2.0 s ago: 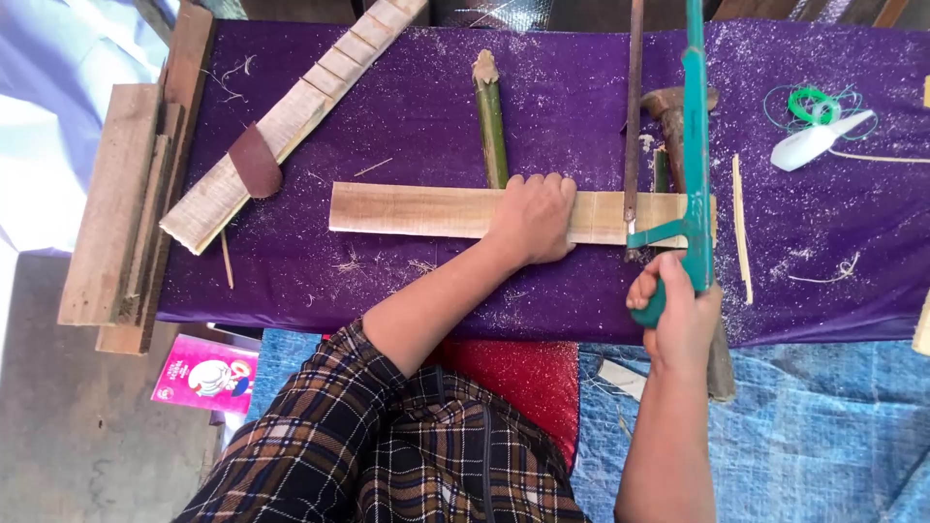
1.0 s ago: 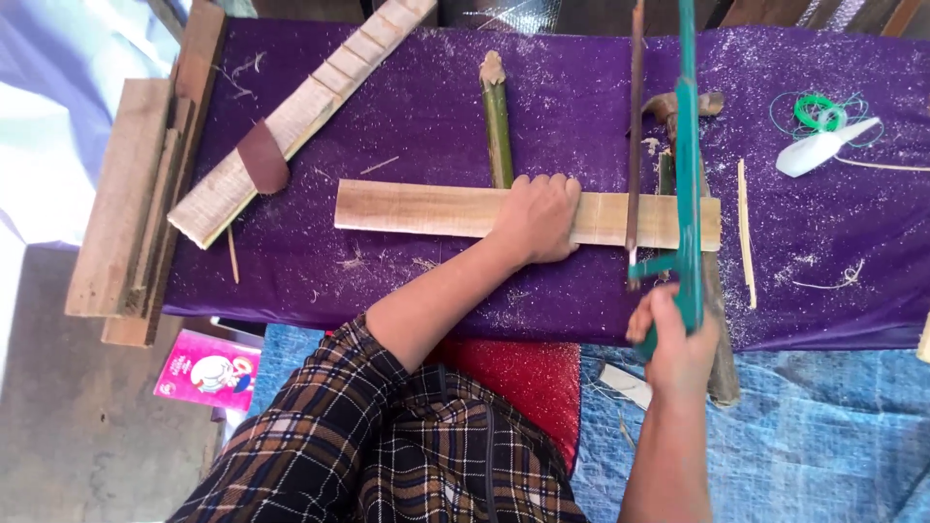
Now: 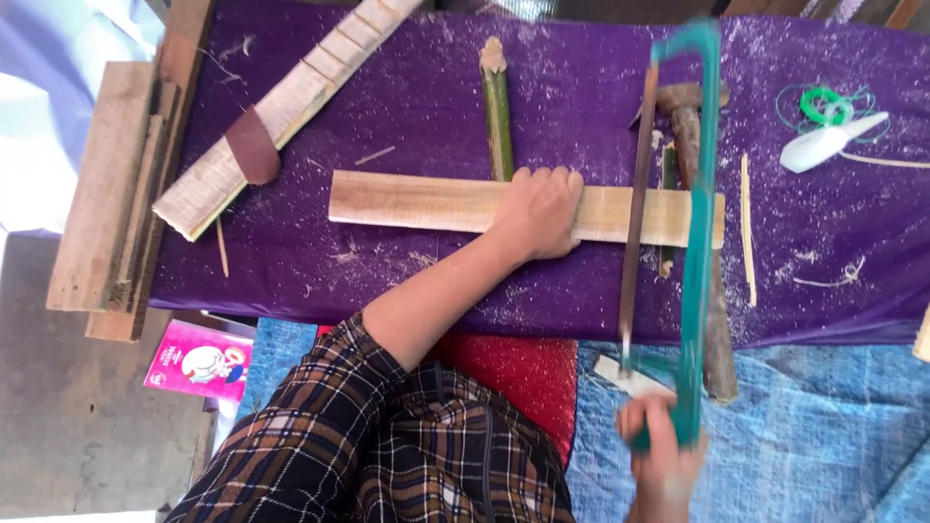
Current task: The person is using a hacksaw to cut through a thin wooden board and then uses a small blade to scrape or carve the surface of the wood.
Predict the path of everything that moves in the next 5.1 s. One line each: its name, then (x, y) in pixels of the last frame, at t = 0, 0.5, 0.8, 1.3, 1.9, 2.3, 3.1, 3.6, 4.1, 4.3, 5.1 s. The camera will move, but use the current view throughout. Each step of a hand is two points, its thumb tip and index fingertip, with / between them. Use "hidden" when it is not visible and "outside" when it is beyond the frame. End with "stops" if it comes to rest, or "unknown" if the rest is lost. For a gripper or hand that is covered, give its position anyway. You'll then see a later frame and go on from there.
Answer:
green hacksaw: (699, 247) (705, 158) (709, 259) (687, 217) (722, 187) (680, 242) (640, 172) (651, 263) (665, 168) (667, 168) (666, 158)
left hand: (566, 218)/(564, 206) (563, 230)/(557, 198) (563, 216)/(562, 202) (572, 223)/(562, 201) (569, 220)/(560, 199) (578, 231)/(561, 199) (582, 232)/(565, 198) (573, 227)/(561, 199) (573, 227)/(563, 202) (562, 219)/(559, 204) (567, 240)/(558, 198)
right hand: (649, 396)/(637, 423) (667, 286)/(648, 298) (674, 399)/(652, 428) (644, 370)/(634, 395) (646, 364)/(635, 366) (638, 411)/(624, 413) (605, 328)/(596, 343) (602, 433)/(598, 446) (627, 300)/(619, 316) (627, 301)/(618, 316) (633, 279)/(618, 295)

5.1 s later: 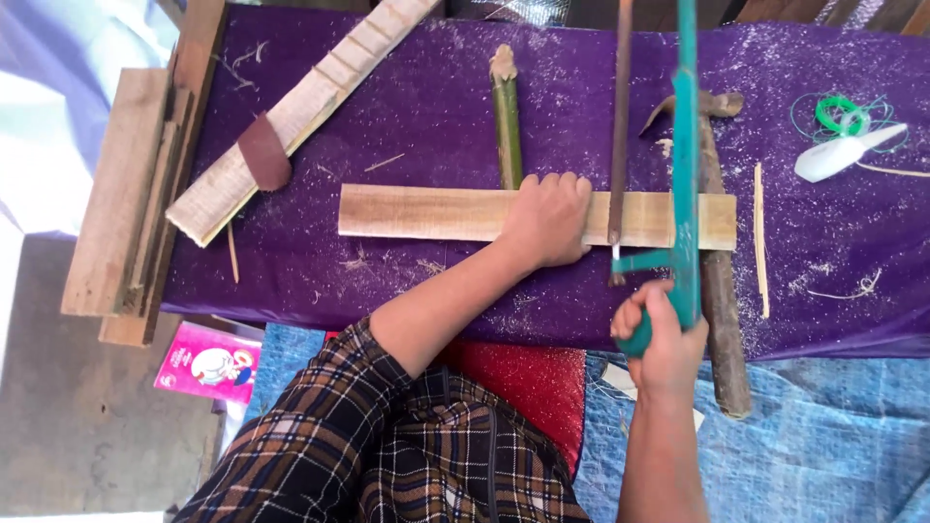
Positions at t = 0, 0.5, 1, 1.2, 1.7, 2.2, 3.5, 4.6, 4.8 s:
green hacksaw: (686, 163) (829, 213) (800, 222) (777, 260) (743, 243) (663, 231) (703, 248) (630, 156) (598, 172)
left hand: (581, 245)/(573, 203) (591, 248)/(579, 194) (569, 253)/(567, 178) (535, 246)/(521, 177) (532, 204)/(526, 176) (553, 193)/(537, 198) (534, 190)/(533, 198) (230, 251)/(224, 279) (223, 274)/(222, 282)
right hand: (651, 285)/(635, 301) (689, 364)/(677, 370) (662, 349)/(656, 349) (660, 351)/(658, 352) (650, 418)/(641, 406) (614, 434)/(604, 427) (638, 342)/(636, 351) (608, 328)/(605, 336) (577, 337)/(575, 339)

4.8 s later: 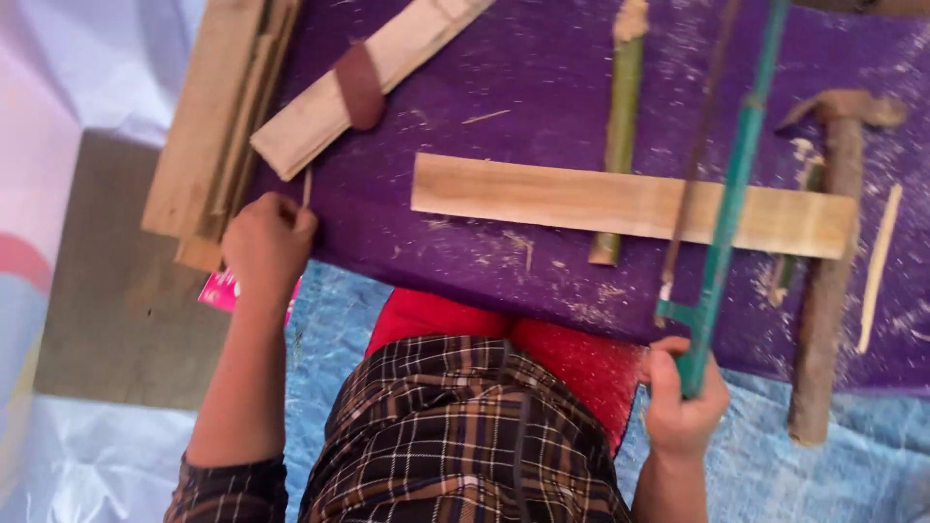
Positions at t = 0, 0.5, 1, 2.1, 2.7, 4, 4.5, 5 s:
green hacksaw: (734, 182) (748, 184) (756, 202) (772, 172) (733, 191) (762, 298) (772, 182) (762, 275)
small thin wooden stick: (307, 192) (404, 201) (459, 173) (413, 165) stops
left hand: (301, 213)/(298, 220) (379, 243)/(375, 239) (411, 211)/(421, 208) (629, 164)/(613, 171) (620, 166)/(591, 168) (651, 189)/(600, 180) stops
right hand: (662, 353)/(656, 353) (665, 359)/(663, 355) (692, 305)/(690, 300) (681, 345)/(675, 348) (649, 370)/(646, 370) (687, 501)/(668, 484) (710, 348)/(696, 347) (696, 456)/(680, 447)

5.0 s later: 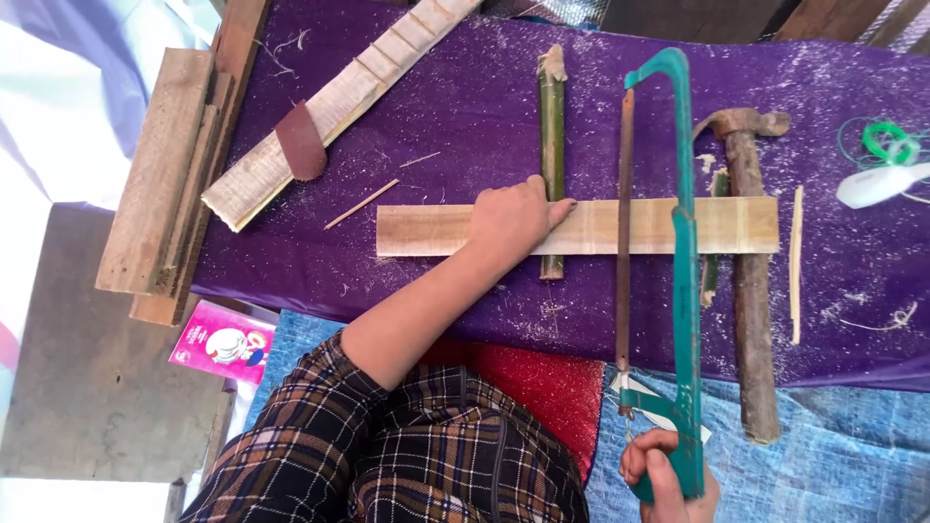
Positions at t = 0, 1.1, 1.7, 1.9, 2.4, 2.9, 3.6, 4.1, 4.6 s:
green hacksaw: (686, 269) (646, 269) (629, 258) (631, 256) (628, 254) (661, 256) (687, 274) (649, 267) (639, 265)
thin smooth wooden board: (577, 228) (562, 229) (566, 224) (568, 219) (566, 219) (584, 218) (589, 218) stops
left hand: (578, 203)/(533, 207) (500, 250)/(503, 193) (505, 253)/(499, 192) (503, 252)/(497, 192) (516, 254)/(508, 186) (545, 230)/(547, 178) (538, 217)/(554, 175) (539, 242)/(556, 176) (571, 202)/(566, 194)
right hand: (655, 448)/(642, 443) (627, 436)/(616, 435) (609, 433)/(602, 433) (610, 431)/(602, 431) (605, 425)/(600, 427) (614, 431)/(609, 425) (642, 454)/(632, 436) (620, 440)/(609, 438) (612, 438)/(603, 430)

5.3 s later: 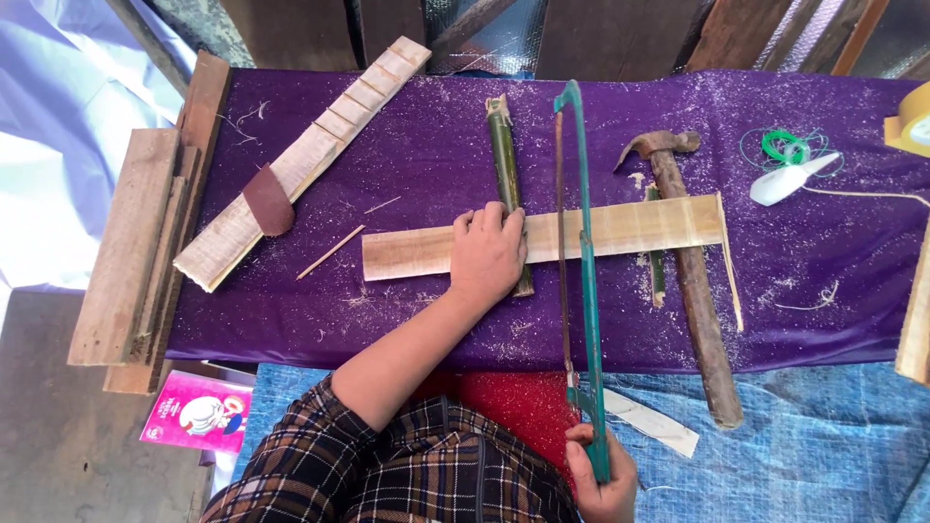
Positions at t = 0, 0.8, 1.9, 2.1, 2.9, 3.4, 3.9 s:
green hacksaw: (587, 273) (587, 273) (579, 273) (579, 272) (578, 276) (576, 274) (559, 276)
left hand: (521, 232)/(518, 214) (519, 231)/(517, 213) (519, 230)/(515, 215) (518, 230)/(515, 217) (519, 227)/(504, 209) stops
right hand: (575, 444)/(570, 436) (573, 446)/(571, 434) (569, 446)/(568, 435) (569, 445)/(569, 436) (569, 446)/(568, 434) (564, 448)/(565, 436) (554, 450)/(557, 439)

